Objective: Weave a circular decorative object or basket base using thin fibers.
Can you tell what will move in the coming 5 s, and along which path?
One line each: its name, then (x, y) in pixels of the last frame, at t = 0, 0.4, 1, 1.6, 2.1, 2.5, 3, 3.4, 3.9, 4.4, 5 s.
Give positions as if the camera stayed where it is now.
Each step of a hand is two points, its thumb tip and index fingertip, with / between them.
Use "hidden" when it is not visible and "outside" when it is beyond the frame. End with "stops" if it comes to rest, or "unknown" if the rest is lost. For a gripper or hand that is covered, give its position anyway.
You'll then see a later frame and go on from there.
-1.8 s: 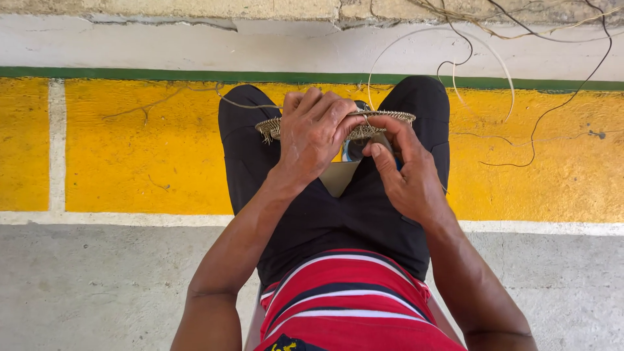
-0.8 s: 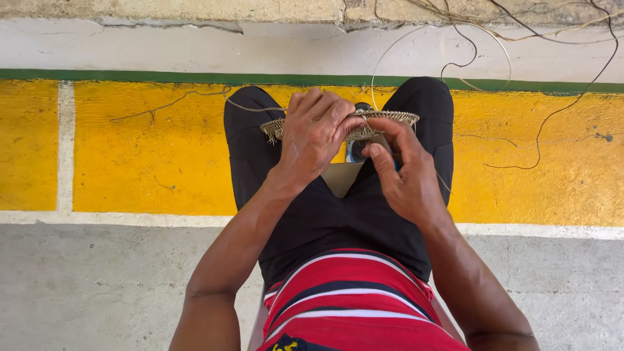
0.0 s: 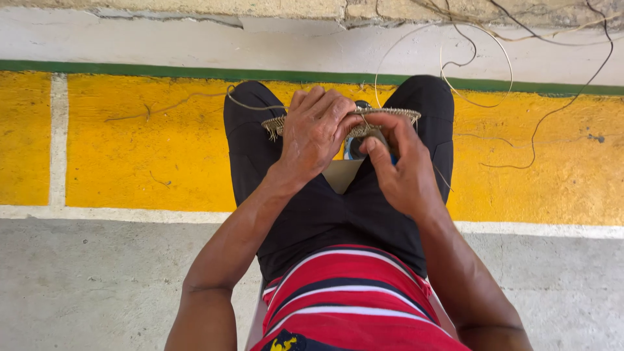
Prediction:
blue-handled awl: (382, 143) (385, 130) (404, 152) (404, 149) (399, 148) (398, 149) (392, 147) (390, 147) stops
left hand: (362, 123)/(352, 110) (294, 106)/(274, 113) (381, 117)/(365, 97) (380, 121)/(371, 107) (378, 119)/(368, 105) (375, 122)/(370, 108) (372, 124)/(366, 109) (370, 120)/(361, 105) (369, 121)/(362, 106) (366, 129)/(358, 114) (366, 119)/(357, 105)
right hand: (372, 144)/(372, 123) (376, 131)/(374, 105) (406, 144)/(396, 115) (397, 154)/(392, 125) (390, 154)/(387, 121) (394, 147)/(385, 122) (384, 151)/(380, 124) (383, 155)/(381, 122) (384, 154)/(378, 122) (381, 156)/(374, 129) (380, 156)/(375, 123)

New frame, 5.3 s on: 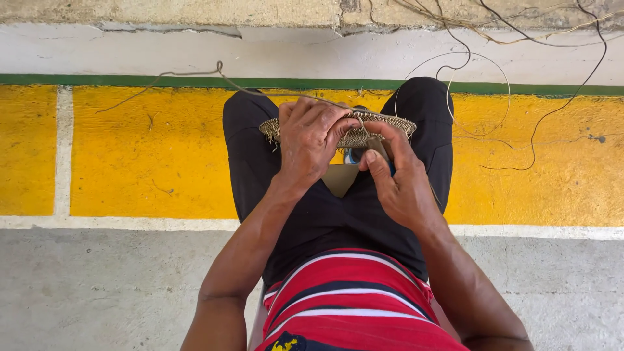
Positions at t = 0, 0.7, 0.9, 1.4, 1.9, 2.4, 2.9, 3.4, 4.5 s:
round woven basket: (337, 130) (338, 129) (338, 128) (340, 129) (339, 130) (341, 126) (356, 108) (352, 124) (344, 150)
blue-handled awl: (375, 147) (372, 148) (373, 143) (371, 145) (364, 144) (361, 139) (359, 227) (384, 248) (384, 248)
long pale weaving fiber: (475, 54) (475, 54) (475, 54) (475, 54) (475, 54) (475, 54) (475, 54) (475, 54) (475, 135)
left hand: (357, 123)/(349, 109) (355, 123)/(347, 110) (352, 120)/(345, 106) (349, 121)/(342, 109) (346, 124)/(338, 111) (344, 121)/(336, 107) (334, 83)/(323, 80) (301, 96)/(294, 90) (335, 170)/(329, 156)
right hand: (369, 152)/(369, 124) (366, 151)/(364, 122) (368, 148)/(362, 121) (367, 147)/(358, 122) (359, 148)/(355, 123) (355, 146)/(355, 117) (377, 232)/(364, 210) (431, 211)/(421, 200) (377, 168)/(373, 155)

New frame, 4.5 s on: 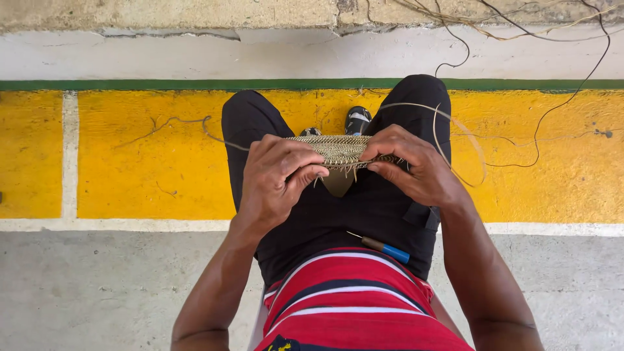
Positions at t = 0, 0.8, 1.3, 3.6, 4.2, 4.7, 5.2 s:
round woven basket: (336, 151) (327, 153) (325, 153) (332, 118) stops
long pale weaving fiber: (468, 134) (466, 152) (460, 151) hidden (419, 27) outside (616, 46)
left hand: (327, 171)/(321, 158) (336, 175)/(309, 173) (338, 178)/(312, 171) (354, 83)/(380, 80) (357, 86)/(382, 76) (359, 87)/(382, 78) (359, 93)/(385, 82)
right hand: (371, 169)/(367, 155) (366, 174)/(362, 165) (367, 178)/(356, 168) unknown

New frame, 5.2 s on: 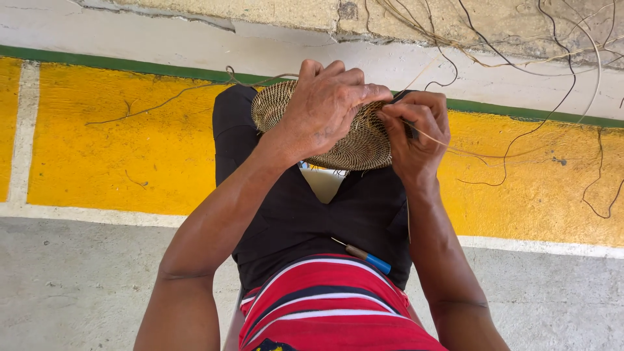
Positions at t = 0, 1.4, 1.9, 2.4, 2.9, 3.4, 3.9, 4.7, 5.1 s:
long pale weaving fiber: (597, 88) (441, 156) (423, 106) (407, 60) (402, 44) (526, 89) (446, 203) (390, 32) (400, 103)
left hand: (362, 103)/(388, 95) (366, 114)/(390, 104) (361, 124)/(384, 112) (357, 89)/(373, 93) (360, 89)/(376, 87) (362, 90)/(380, 85) (362, 95)/(379, 92) (365, 91)/(384, 91) (369, 88)/(385, 84)
right hand: (378, 114)/(391, 113) (413, 67)/(403, 75) unknown

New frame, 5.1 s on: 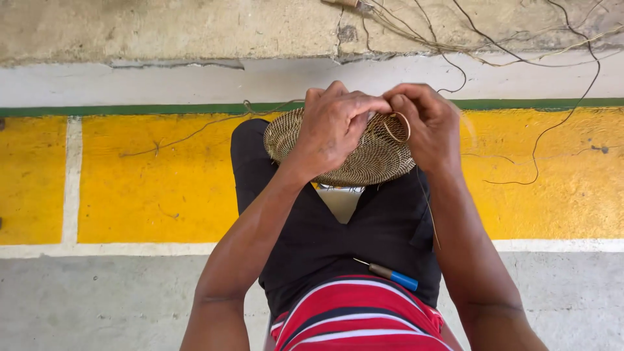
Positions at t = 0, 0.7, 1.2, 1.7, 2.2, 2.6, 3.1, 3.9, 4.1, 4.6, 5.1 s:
long pale weaving fiber: (407, 122) (399, 86) (392, 57) (392, 56) (386, 48) (422, 30) (443, 219) (417, 140) (388, 62) (464, 150) (364, 47)
left hand: (373, 112)/(389, 107) (368, 108)/(379, 101) (373, 106)/(377, 104) (386, 116)/(377, 104) (379, 100)/(364, 112) (360, 104)/(378, 99) (359, 113)/(383, 109) (364, 113)/(385, 108) (362, 113)/(383, 112) (360, 105)/(379, 105) (359, 105)/(377, 109)

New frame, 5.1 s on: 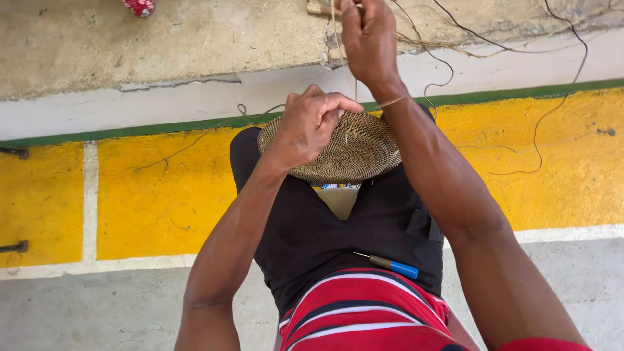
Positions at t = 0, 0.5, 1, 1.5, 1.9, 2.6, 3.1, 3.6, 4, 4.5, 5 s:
long pale weaving fiber: (341, 54) (379, 72) (367, 64) (367, 57) (377, 53) (422, 181) (370, 113) (357, 52) (368, 107) (351, 80) hidden
right hand: outside/(343, 11) outside/(595, 12) (425, 99)/(430, 89) (416, 70)/(425, 63) (401, 92)/(425, 77) (368, 104)/(366, 101) outside/(375, 3) (364, 3)/(359, 20) (367, 82)/(358, 80) outside/(325, 8) unknown

